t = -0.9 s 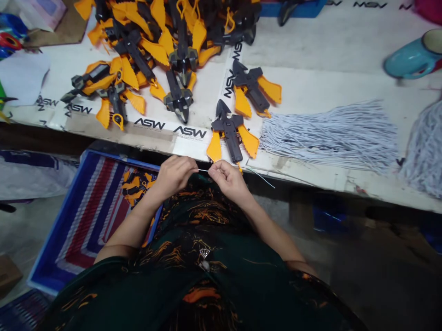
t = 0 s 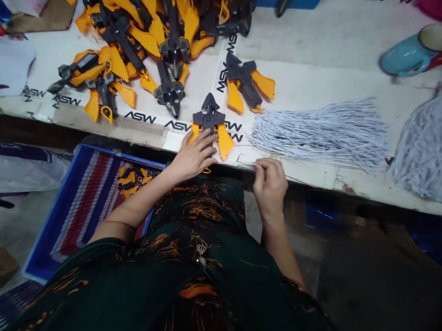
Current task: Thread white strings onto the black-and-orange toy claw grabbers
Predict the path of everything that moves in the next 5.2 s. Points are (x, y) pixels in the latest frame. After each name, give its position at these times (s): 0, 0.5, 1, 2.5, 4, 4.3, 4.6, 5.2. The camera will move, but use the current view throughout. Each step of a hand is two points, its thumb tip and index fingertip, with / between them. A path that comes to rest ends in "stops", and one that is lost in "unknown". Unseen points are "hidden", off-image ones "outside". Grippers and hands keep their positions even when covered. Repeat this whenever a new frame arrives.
white string: (238, 163) (203, 178) (206, 180) (243, 147) (220, 168) (223, 168) (220, 164) (219, 164)
left hand: (218, 161)/(217, 154) (223, 157)/(224, 157) (213, 153)/(215, 155) (224, 158)/(230, 149) (222, 169)/(214, 172) (220, 177)/(214, 174) (217, 166)/(216, 168) (215, 167)/(217, 169)
right hand: (255, 165)/(250, 165) (204, 181)/(198, 181) (217, 183)/(210, 176) (256, 154)/(255, 154) (221, 170)/(217, 173) (216, 177)/(217, 179) (220, 169)/(220, 172) (217, 168)/(218, 171)

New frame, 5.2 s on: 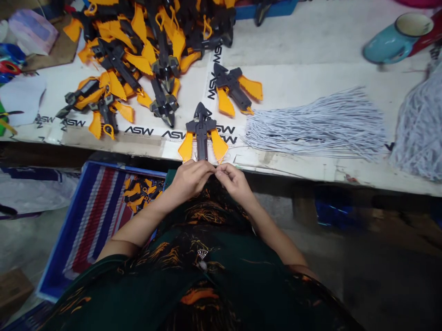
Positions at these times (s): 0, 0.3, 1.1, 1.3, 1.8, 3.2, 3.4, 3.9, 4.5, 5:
black-and-orange toy claw grabber: (202, 135) (202, 135) (202, 135) (201, 136) (147, 168) hidden hidden hidden hidden hidden
black-and-orange toy claw grabber: (161, 96) (161, 96) (161, 96) (161, 96) (161, 96) (190, 148) (195, 157) (200, 133) stops
white string: (215, 167) (212, 169) (216, 166) (219, 156) (161, 187) hidden hidden hidden hidden hidden
white string: hidden hidden hidden hidden hidden hidden (256, 151) (227, 163) (210, 168) (205, 170)
left hand: (212, 171)/(215, 172) (207, 167)/(209, 170) (211, 165)/(208, 161) (215, 153)/(206, 140) (153, 183)/(143, 172) (195, 171)/(194, 157) (195, 170)/(193, 163) (190, 113)/(190, 116) (206, 172)/(201, 169) (206, 175)/(202, 169)
right hand: (214, 172)/(216, 175) (212, 170)/(216, 175) (225, 173)/(226, 170) (253, 155)/(252, 151) (262, 140)/(261, 142) (273, 141)/(271, 144) (260, 147)/(258, 146) (228, 164)/(225, 164) (213, 169)/(209, 169) (208, 170)/(205, 171)

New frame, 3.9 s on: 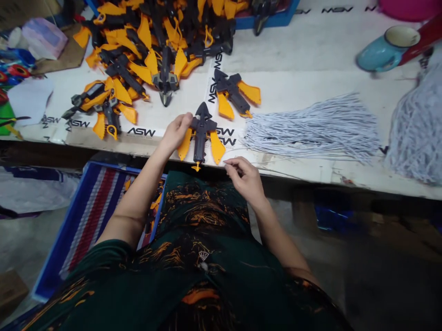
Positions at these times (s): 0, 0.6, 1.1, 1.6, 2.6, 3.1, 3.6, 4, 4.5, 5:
white string: (227, 163) (210, 168) (205, 170) (205, 170) (206, 172) (200, 170) (177, 170) (187, 166) (189, 164) (190, 164)
left hand: (191, 114)/(192, 117) (206, 173)/(201, 170) (206, 175)/(202, 170) (205, 175)/(202, 170) (205, 178)/(202, 173) (201, 169)/(199, 174) (170, 165)/(170, 173) (181, 165)/(182, 167) (188, 166)/(187, 164) (189, 167)/(188, 164)
right hand: (227, 165)/(224, 164) (213, 169)/(209, 169) (208, 170)/(205, 171) (208, 170)/(205, 172) (208, 173)/(205, 172) (200, 174)/(198, 166) (183, 175)/(178, 167) (193, 160)/(191, 164) stops

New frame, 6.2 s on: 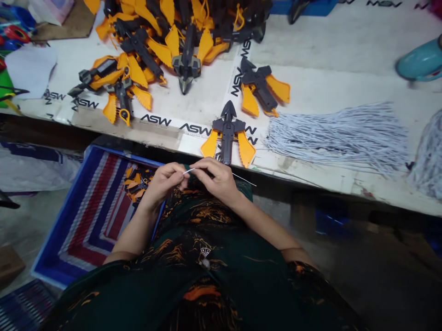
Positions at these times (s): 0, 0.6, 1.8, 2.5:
white string: (189, 170) (207, 170) (208, 174) (206, 171)
left hand: (185, 171)/(188, 175) (205, 174)/(203, 173) (206, 172)/(205, 175) (203, 171)/(200, 171)
right hand: (194, 170)/(190, 166) (205, 169)/(207, 173) (209, 174)/(210, 176) (208, 172)/(211, 174)

